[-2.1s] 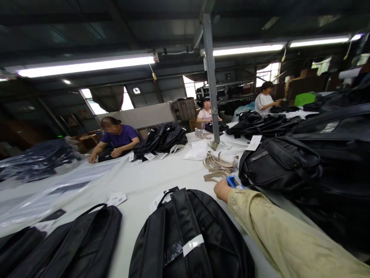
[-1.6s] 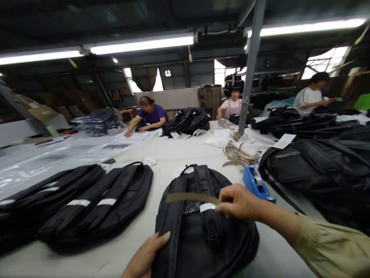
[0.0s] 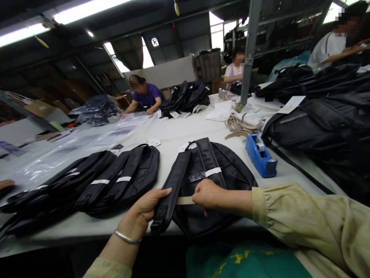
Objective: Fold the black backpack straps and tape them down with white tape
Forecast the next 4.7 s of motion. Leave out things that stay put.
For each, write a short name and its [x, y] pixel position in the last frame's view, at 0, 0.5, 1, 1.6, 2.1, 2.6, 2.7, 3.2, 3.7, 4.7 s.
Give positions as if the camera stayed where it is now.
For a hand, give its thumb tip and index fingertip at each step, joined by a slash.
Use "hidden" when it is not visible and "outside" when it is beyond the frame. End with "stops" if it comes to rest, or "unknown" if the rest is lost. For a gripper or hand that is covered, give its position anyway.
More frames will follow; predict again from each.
black backpack: hidden [209, 187] [208, 186] [205, 190] [204, 190] [204, 191] [204, 190] [201, 191] [201, 192] [208, 187]
white and tan paper strip: [186, 201] [190, 203] [191, 203] [189, 194] [186, 194] [186, 196] [187, 192] [174, 193] [181, 197] [174, 194]
right hand: [194, 203]/[196, 204] [183, 192]/[183, 198] [181, 191]/[185, 196] [193, 196]/[194, 199] [191, 194]/[191, 195] [187, 193]/[187, 191] [183, 190]/[183, 188] [166, 190]/[166, 193] [167, 195]/[161, 197] [176, 197]/[177, 193]

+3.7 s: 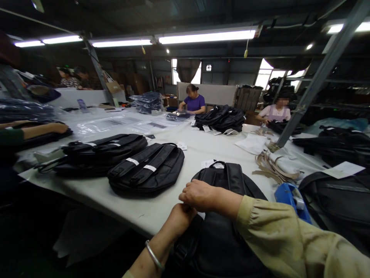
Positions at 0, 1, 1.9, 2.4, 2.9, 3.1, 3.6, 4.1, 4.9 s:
white and tan paper strip: [199, 214] [197, 207] hidden hidden hidden [201, 209] stops
piece of clear tape: hidden hidden hidden [312, 222] [312, 231] [313, 242] [221, 208] [200, 210] hidden
right hand: [191, 204]/[185, 203] [196, 211]/[197, 207] unknown

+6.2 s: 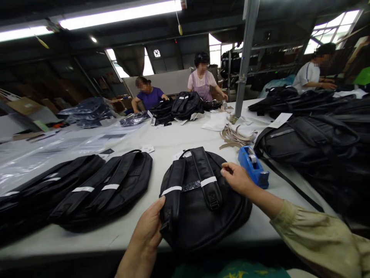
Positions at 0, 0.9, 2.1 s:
white and tan paper strip: [172, 190] [188, 201] [188, 201]
left hand: [172, 200]/[176, 198] [211, 184]/[213, 188] [194, 228]/[184, 217]
right hand: [220, 174]/[219, 169] [221, 177]/[215, 168] [235, 195]/[231, 186]

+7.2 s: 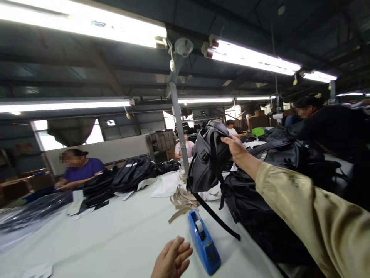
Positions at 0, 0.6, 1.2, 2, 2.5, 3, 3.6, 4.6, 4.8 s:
black backpack: [209, 157] outside outside outside outside outside outside outside outside
left hand: [177, 235]/[180, 237] outside unknown
right hand: [222, 139]/[220, 138] [175, 261]/[170, 257] outside [154, 254]/[159, 246] [130, 255]/[135, 248] [134, 242]/[137, 244] [129, 255]/[133, 255] [131, 251]/[127, 253] [132, 256]/[128, 257]

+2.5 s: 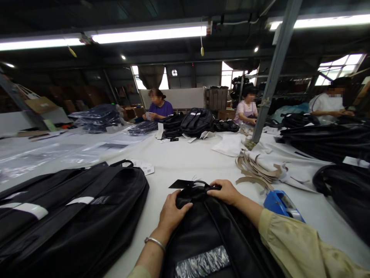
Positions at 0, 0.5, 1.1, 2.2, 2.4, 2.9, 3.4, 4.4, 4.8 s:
black backpack: [214, 243] [209, 234] [206, 234] [208, 214] [207, 216] [218, 228] [218, 229] [212, 233] [211, 237]
left hand: [188, 204]/[179, 192] [180, 193]/[181, 196] [180, 197]/[181, 200] [186, 202]/[187, 201] [186, 203]/[194, 195] [187, 200]/[193, 194] [188, 203]/[192, 192] [189, 191]/[185, 201] [190, 193]/[184, 197]
right hand: [209, 193]/[210, 187] [212, 185]/[213, 186] [204, 190]/[205, 190] [207, 189]/[204, 188] [210, 194]/[207, 193] [211, 203]/[202, 191] [206, 206]/[201, 201] [214, 187]/[219, 193] [207, 205]/[205, 191]

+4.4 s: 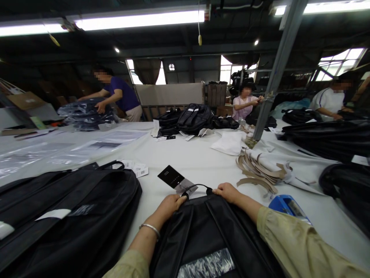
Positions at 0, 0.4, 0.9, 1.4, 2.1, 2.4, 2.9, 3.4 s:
black backpack: [211, 243] [210, 249] [219, 274] outside outside outside outside outside
left hand: [185, 196]/[181, 207] [188, 197]/[180, 202] [198, 243]/[195, 220] [216, 266]/[215, 240] outside outside outside outside
right hand: [213, 190]/[219, 196] [206, 213]/[203, 196] [211, 229]/[206, 208] outside outside outside outside outside

